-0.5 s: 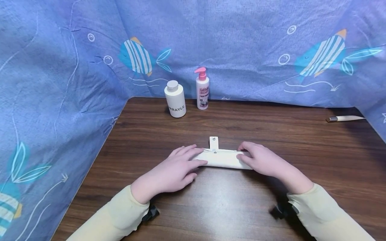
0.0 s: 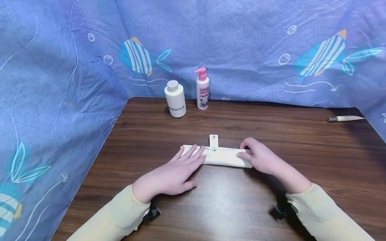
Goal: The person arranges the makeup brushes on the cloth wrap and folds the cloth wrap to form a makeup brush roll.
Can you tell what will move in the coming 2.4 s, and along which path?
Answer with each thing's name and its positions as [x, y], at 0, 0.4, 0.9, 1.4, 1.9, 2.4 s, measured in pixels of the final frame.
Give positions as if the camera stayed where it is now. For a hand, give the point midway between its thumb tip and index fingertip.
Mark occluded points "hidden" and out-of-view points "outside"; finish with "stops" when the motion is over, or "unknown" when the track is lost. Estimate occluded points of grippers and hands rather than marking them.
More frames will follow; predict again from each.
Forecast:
right hand: [240, 153] [234, 150] [214, 140] [216, 149] [216, 152] unknown

